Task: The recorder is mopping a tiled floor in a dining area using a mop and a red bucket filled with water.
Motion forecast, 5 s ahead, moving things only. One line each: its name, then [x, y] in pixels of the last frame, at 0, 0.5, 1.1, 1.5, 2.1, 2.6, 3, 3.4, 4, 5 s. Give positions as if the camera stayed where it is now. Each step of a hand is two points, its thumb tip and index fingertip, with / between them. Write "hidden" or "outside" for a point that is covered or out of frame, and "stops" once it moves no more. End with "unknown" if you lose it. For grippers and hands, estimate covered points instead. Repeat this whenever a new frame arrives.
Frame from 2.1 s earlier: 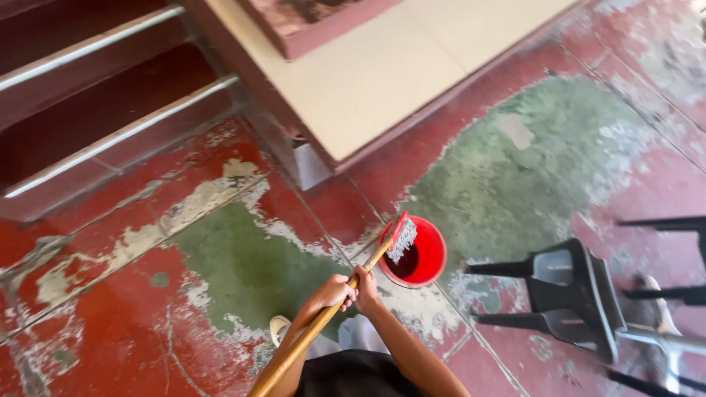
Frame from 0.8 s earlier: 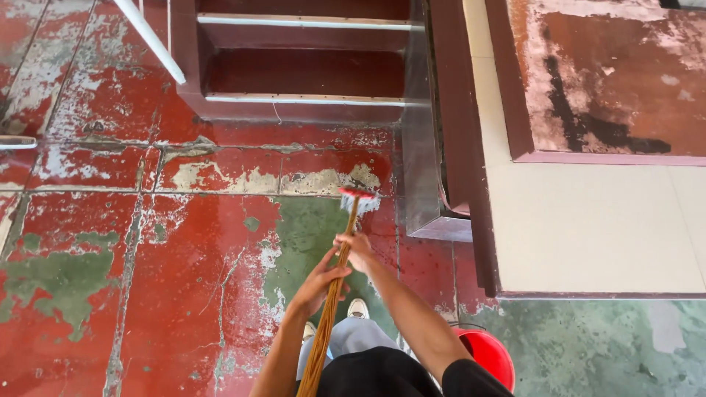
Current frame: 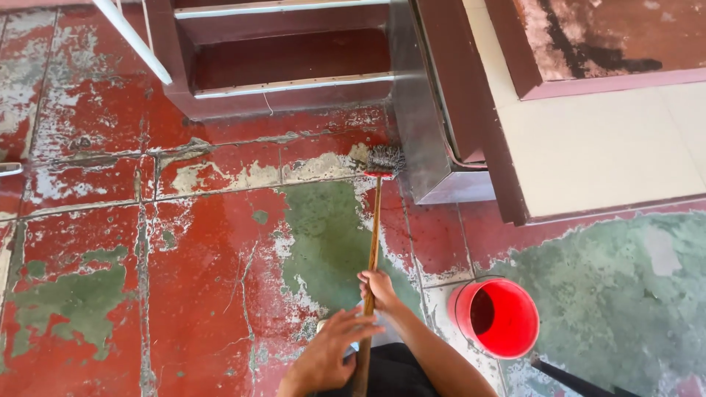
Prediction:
wooden-handled string mop: [374, 248] [385, 193] [369, 167] [341, 233] [361, 189] [346, 217] [315, 278] [321, 241] [315, 191] [332, 188]
left hand: [355, 358]/[380, 332] [394, 282]/[388, 283] [373, 232]/[367, 233] [361, 342]/[340, 344] [379, 279]/[379, 280] [369, 310]/[364, 311] [348, 394]/outside [356, 347]/[345, 349] [346, 272]/[338, 274] [360, 274]/[353, 275]
right hand: [364, 271]/[364, 272] [385, 218]/[380, 219] [352, 212]/[358, 208] [328, 313]/[342, 310] [355, 243]/[364, 242] [340, 268]/[348, 269] [317, 367]/[335, 357] [322, 308]/[335, 307] [320, 250]/[326, 247] [332, 233]/[336, 225]

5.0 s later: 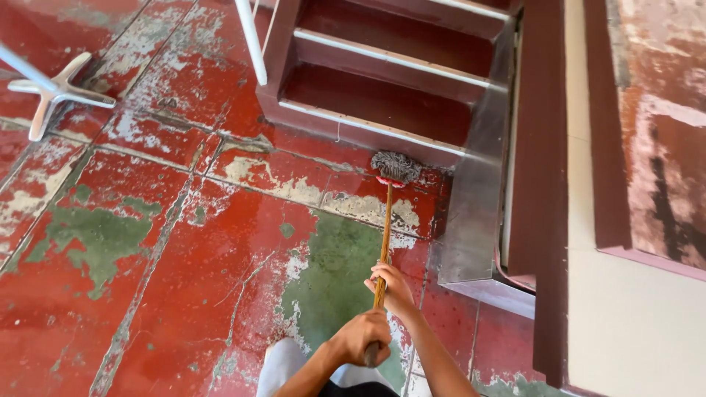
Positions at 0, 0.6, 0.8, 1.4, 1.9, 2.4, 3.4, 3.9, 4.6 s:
wooden-handled string mop: [385, 243] [320, 181] [265, 154] [205, 160] [336, 215] [434, 252] [168, 225] [232, 276] [439, 360]
left hand: [380, 351]/[373, 350] [286, 244]/[273, 239] [231, 208]/[219, 205] [215, 224]/[204, 224] [351, 305]/[340, 299] [415, 325]/[394, 319] [141, 302]/[121, 317] [229, 389]/outside outside
right hand: [366, 285]/[373, 278] [315, 197]/[316, 197] [261, 171]/[267, 171] [201, 199]/[209, 200] [331, 234]/[336, 242] [417, 265]/[419, 284] [180, 257]/[185, 261] [232, 308]/[239, 311] [405, 357]/[410, 365]

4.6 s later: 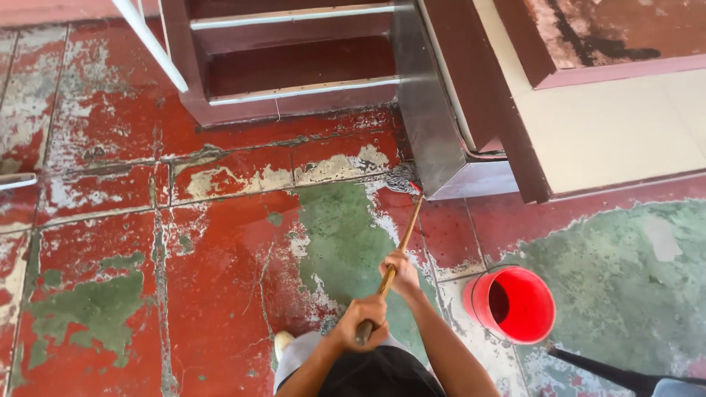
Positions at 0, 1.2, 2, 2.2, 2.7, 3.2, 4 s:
wooden-handled string mop: [404, 243] [333, 298] [389, 332] [368, 374] outside outside [289, 345]
left hand: [387, 323]/[374, 323] [289, 396]/outside outside outside outside outside outside
right hand: [383, 263]/[390, 267] [316, 318]/[317, 325] [369, 367]/[373, 358] outside/[355, 395] outside outside [294, 389]/[296, 375]

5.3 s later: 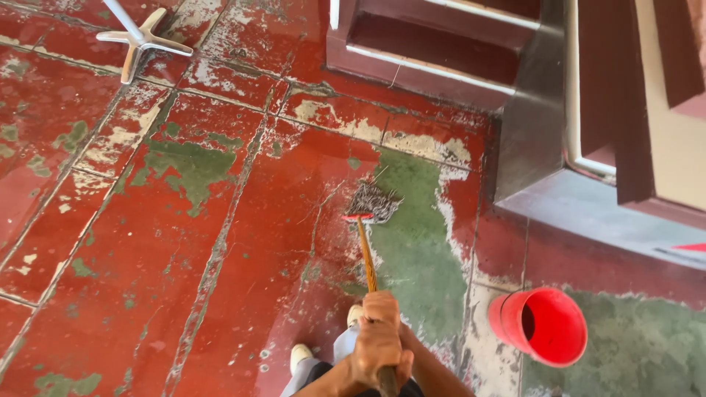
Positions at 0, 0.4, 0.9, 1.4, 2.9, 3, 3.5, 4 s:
wooden-handled string mop: [368, 265] [405, 219] [369, 235] [316, 275] [292, 222] [285, 239] [271, 322] [414, 359]
left hand: [408, 353]/[391, 361] [465, 306]/[457, 308] [393, 326]/[388, 329] [341, 389]/outside [325, 292]/[320, 293] [313, 317]/[310, 317] outside outside
right hand: [360, 320]/[379, 321] [419, 270]/[418, 266] [362, 295]/[368, 297] [304, 358]/[317, 356] [294, 267]/[302, 265] [288, 286]/[291, 283] [263, 362]/[278, 359] [397, 381]/[408, 389]

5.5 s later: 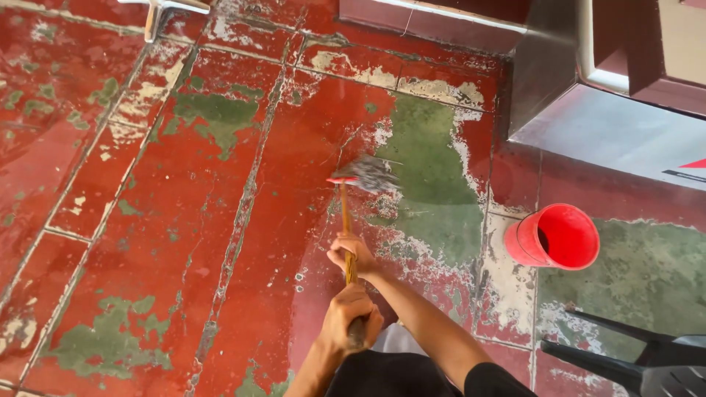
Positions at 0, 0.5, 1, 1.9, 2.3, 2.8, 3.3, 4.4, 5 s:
wooden-handled string mop: [346, 229] [358, 273] [522, 317] [503, 377] [469, 380] [524, 310] [517, 361] outside outside
left hand: [373, 314]/[367, 321] [423, 377]/[412, 381] outside outside outside outside outside outside outside
right hand: [328, 248]/[338, 256] [357, 306]/[369, 307] [498, 333]/[508, 341] [455, 394]/outside outside [500, 343]/[501, 333] [473, 395]/[481, 391] outside outside

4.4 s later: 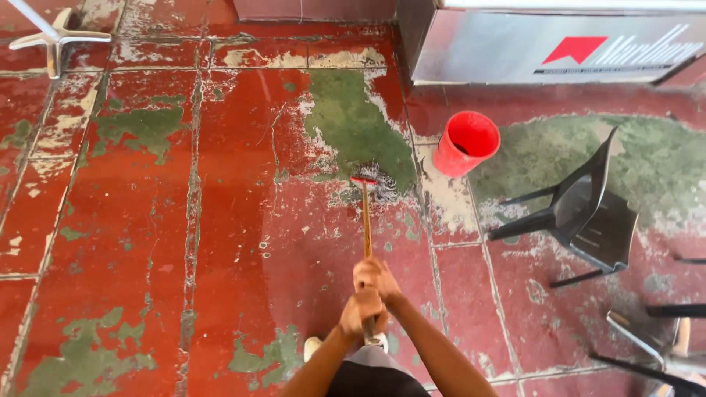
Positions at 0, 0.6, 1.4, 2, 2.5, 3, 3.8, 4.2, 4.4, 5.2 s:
wooden-handled string mop: [367, 239] [389, 266] [379, 253] [326, 284] [296, 258] [307, 290] [331, 302] [293, 272] [279, 263] [241, 280]
left hand: [385, 311]/[373, 316] [423, 363]/[416, 370] [420, 338]/[414, 343] [364, 387]/[350, 394] [321, 345]/[311, 352] [361, 395]/[355, 392] [394, 378]/[384, 385] [349, 335]/[342, 343] [334, 332]/[325, 337] [294, 357]/[285, 363]
right hand: [357, 281]/[360, 283] [384, 337]/[396, 338] [376, 299]/[385, 298] [328, 333]/[333, 336] [295, 315]/[304, 312] [312, 364]/[327, 361] [346, 378]/[363, 371] [306, 323]/[315, 319] [296, 312]/[302, 306] [260, 332]/[264, 329]

